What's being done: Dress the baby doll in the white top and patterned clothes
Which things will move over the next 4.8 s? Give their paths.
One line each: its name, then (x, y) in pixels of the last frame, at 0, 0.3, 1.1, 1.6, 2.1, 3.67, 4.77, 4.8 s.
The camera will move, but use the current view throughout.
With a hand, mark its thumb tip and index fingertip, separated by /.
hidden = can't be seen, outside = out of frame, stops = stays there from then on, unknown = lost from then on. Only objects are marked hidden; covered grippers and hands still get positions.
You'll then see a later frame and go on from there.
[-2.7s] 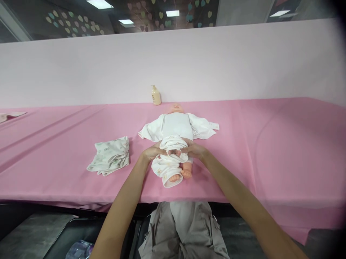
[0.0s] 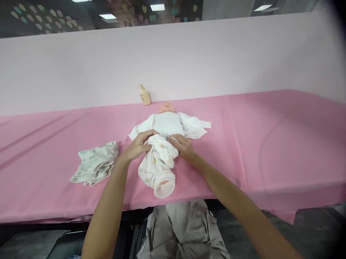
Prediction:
patterned baby pants: (159, 163) (161, 163) (168, 156) (169, 153) (170, 161) (165, 166) (167, 159) (168, 159)
left hand: (154, 147)/(159, 141) (159, 142)/(159, 135) (171, 164)/(174, 153) (173, 166)/(178, 159) (162, 155)/(165, 149) (172, 145)/(167, 133) (185, 176)/(189, 174) (186, 176)/(191, 173)
right hand: (170, 142)/(168, 141) (171, 142)/(169, 143) (172, 141)/(169, 138) (174, 141)/(170, 137) (172, 142)/(169, 138) (163, 148)/(162, 137) (180, 135)/(183, 136) (180, 135)/(183, 136)

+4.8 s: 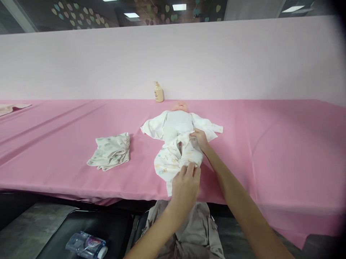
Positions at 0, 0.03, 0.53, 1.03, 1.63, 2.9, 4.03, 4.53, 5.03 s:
left hand: (193, 175)/(197, 174) (194, 175)/(199, 173) (192, 172)/(201, 164) (178, 133)/(180, 132) (182, 142)/(183, 133) (166, 138)/(164, 139) (165, 128)/(172, 131) (168, 128)/(170, 126) (163, 126)/(164, 129)

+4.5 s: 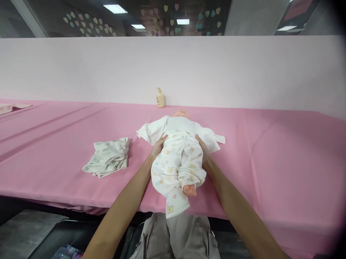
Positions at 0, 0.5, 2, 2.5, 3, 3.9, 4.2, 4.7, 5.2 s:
baby doll: (180, 131) (178, 131) hidden (174, 123) (174, 114) stops
patterned baby pants: (177, 165) (173, 165) hidden (171, 157) (173, 148) (172, 141) stops
patterned long-sleeved baby jacket: (205, 135) (205, 135) (205, 135) (205, 135) (205, 135) (205, 135) (205, 135) (192, 127) (193, 123)
left hand: (169, 135)/(172, 133) (164, 132)/(165, 136) unknown
right hand: (195, 134)/(185, 141) (193, 139)/(194, 141) unknown

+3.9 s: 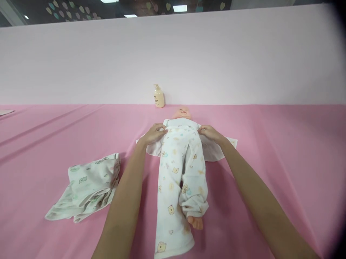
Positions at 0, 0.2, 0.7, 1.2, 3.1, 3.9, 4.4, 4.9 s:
patterned baby pants: (180, 175) (181, 173) (185, 182) stops
patterned long-sleeved baby jacket: (210, 150) (210, 150) (210, 145) (212, 143) (193, 137) (191, 137) (190, 137) (188, 134)
left hand: (167, 131)/(166, 131) (167, 129)/(165, 131) (160, 126)/(157, 132) (162, 115)/(161, 117) (186, 118)/(186, 110) (184, 117)/(189, 112) (181, 119)/(185, 118) (178, 117)/(182, 114)
right hand: (197, 131)/(198, 134) (199, 128)/(199, 131) (204, 129)/(207, 129) (217, 133)/(216, 133) unknown

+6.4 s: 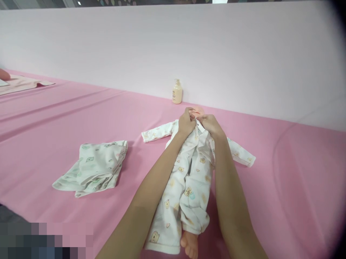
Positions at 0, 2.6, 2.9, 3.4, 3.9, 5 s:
left hand: (192, 121)/(195, 111) (192, 122)/(194, 119) (190, 122)/(192, 123) (193, 124)/(197, 122) unknown
right hand: (198, 119)/(195, 122) (200, 123)/(195, 120) (196, 125)/(199, 128) (202, 132)/(197, 128) (207, 132)/(200, 134) (207, 128)/(200, 124)

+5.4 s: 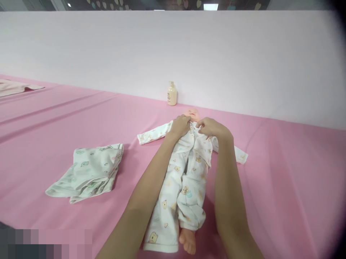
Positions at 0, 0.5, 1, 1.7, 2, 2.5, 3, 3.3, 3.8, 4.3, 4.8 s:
left hand: (187, 122)/(191, 122) (188, 127)/(191, 130) (188, 128)/(191, 125) (187, 127)/(189, 125) (187, 128)/(189, 124) (189, 126)/(191, 121) (190, 125)/(191, 122) (190, 126)/(192, 124) (188, 130)/(188, 126) (192, 139)/(195, 139) (191, 133)/(191, 126)
right hand: (201, 133)/(195, 128) (198, 127)/(196, 124) (197, 127)/(194, 132) (193, 127)/(190, 127) (194, 129)/(191, 130) (192, 130)/(191, 130) (193, 129)/(192, 129) (192, 126)/(192, 127) (192, 127)/(189, 129) (199, 133)/(197, 127) (200, 132)/(193, 118)

